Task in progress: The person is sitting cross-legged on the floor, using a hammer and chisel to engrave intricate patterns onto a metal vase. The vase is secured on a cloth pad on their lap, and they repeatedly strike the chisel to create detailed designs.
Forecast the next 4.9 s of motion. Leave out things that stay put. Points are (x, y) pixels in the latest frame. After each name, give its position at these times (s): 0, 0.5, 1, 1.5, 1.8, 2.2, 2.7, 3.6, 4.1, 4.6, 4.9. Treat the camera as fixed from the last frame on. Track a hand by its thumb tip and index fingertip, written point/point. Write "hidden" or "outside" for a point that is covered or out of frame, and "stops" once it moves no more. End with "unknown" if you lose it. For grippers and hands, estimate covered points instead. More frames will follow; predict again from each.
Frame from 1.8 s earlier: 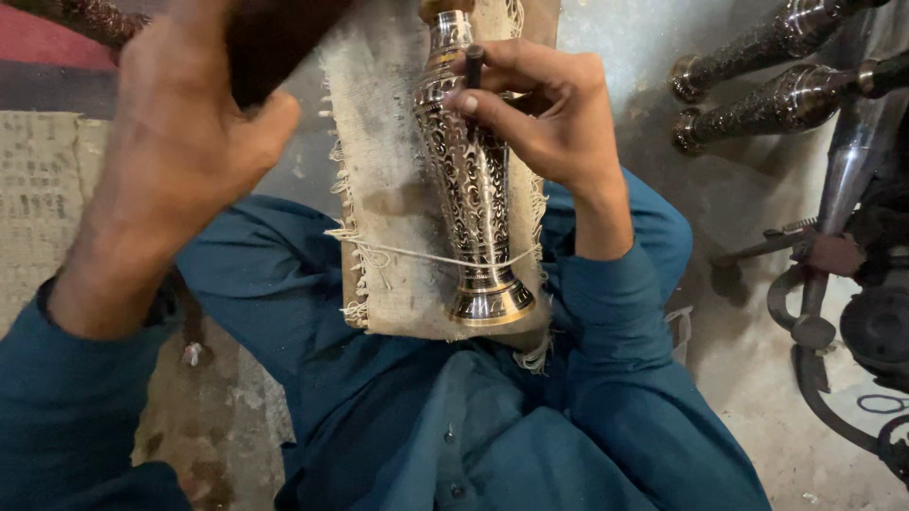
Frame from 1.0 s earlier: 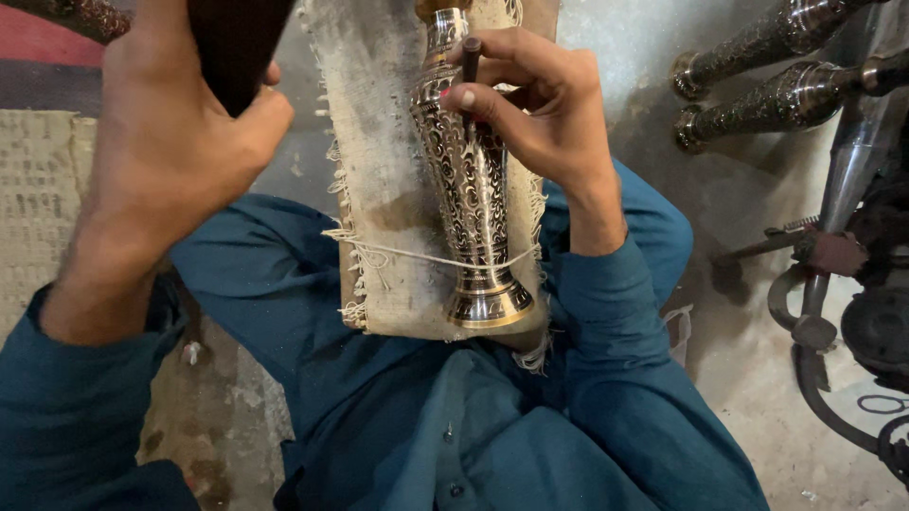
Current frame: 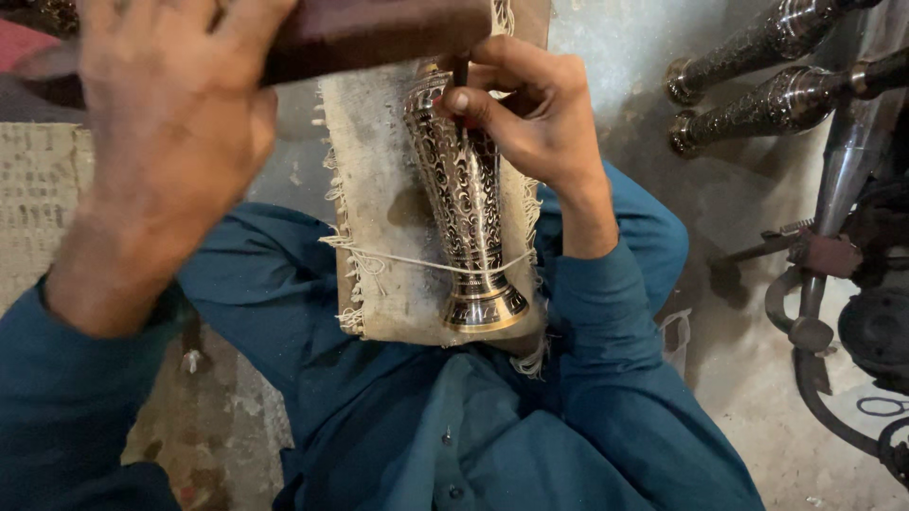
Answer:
dark wooden mallet bar: (263, 47) (275, 38) (270, 33) (272, 62) (294, 217) (312, 239) (308, 246) stops
small metal chisel with red band: (460, 85) (461, 82) (461, 82) (500, 68) (544, 105) (594, 98) (612, 200) (656, 255) (682, 286) (648, 255) (623, 232)
left hand: (271, 87)/(260, 6) (279, 76)/outside (273, 59)/outside (270, 130)/(256, 25) (299, 251)/(293, 189) (324, 279)/(301, 208) unknown
right hand: (454, 97)/(452, 54) (456, 92)/(454, 58) (457, 97)/(452, 54) (506, 67)/(500, 36) (544, 78)/(540, 81) (557, 61)/(580, 81) (598, 182)/(600, 205) (755, 244)/(722, 284) (737, 287)/(689, 314) (695, 404)/(649, 416) (661, 327)/(631, 346)

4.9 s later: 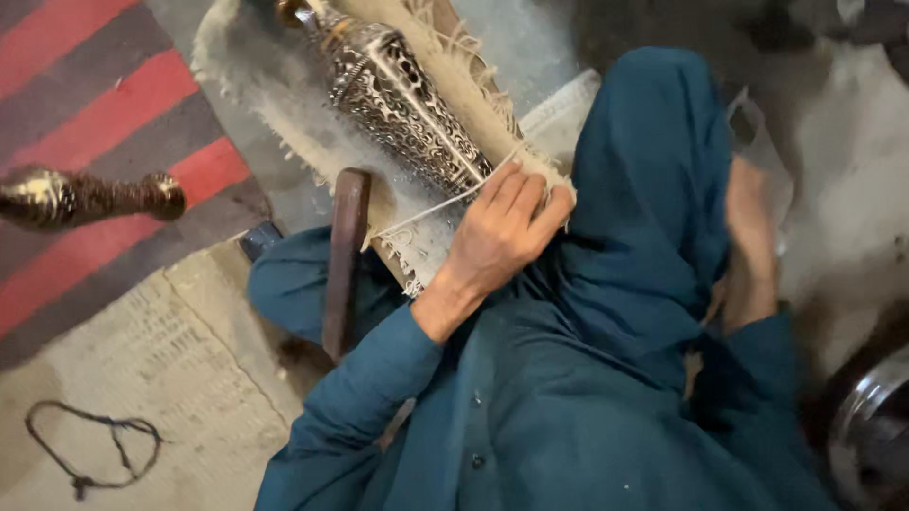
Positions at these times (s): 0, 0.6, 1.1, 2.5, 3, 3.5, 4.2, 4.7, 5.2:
dark wooden mallet bar: (345, 263) (343, 268) (302, 265) (186, 15) (151, 21) (178, 12) outside (129, 3) (240, 105)
small metal chisel with red band: (617, 65) (541, 57) (409, 41) (400, 31) (402, 40) (398, 37) (397, 33) (390, 36) (404, 41)
left hand: (554, 204)/(558, 191) (368, 264)/(331, 247) (356, 276)/(313, 263) (186, 62)/(198, 15) (183, 67)/(204, 7) (174, 70)/(191, 19) (171, 40)/outside (175, 52)/outside (272, 166)/(218, 59)
right hand: (726, 130)/(706, 167) (543, 37)/(535, 32) (405, 57)/(397, 24) (395, 54)/(394, 3) (397, 54)/(393, 6) (398, 54)/(391, 7) (391, 46)/(386, 10) (390, 46)/(381, 15) (404, 59)/(389, 11)

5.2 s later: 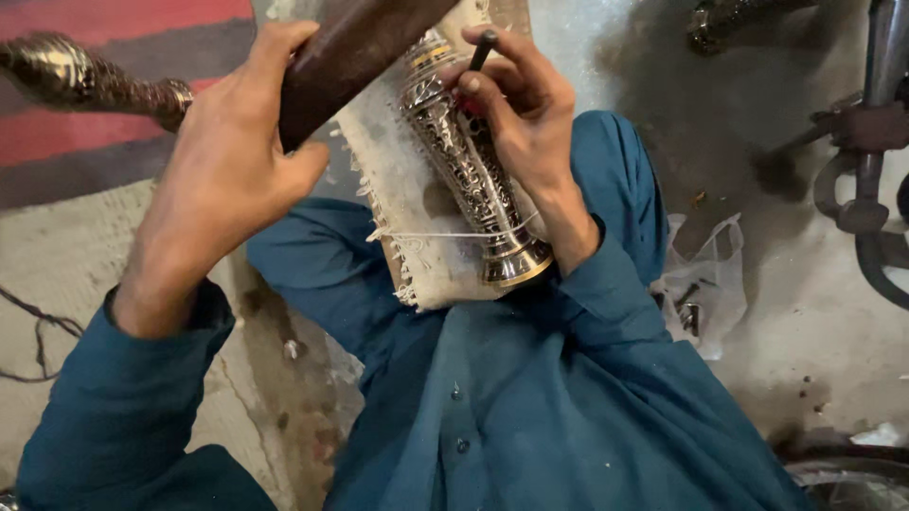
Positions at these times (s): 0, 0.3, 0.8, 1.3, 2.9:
dark wooden mallet bar: (320, 82) (305, 69) (303, 54) (266, 55) (284, 28)
left hand: (315, 135)/(306, 23) (300, 119)/outside (288, 88)/(290, 23) (275, 78)/(298, 17) (237, 38)/outside

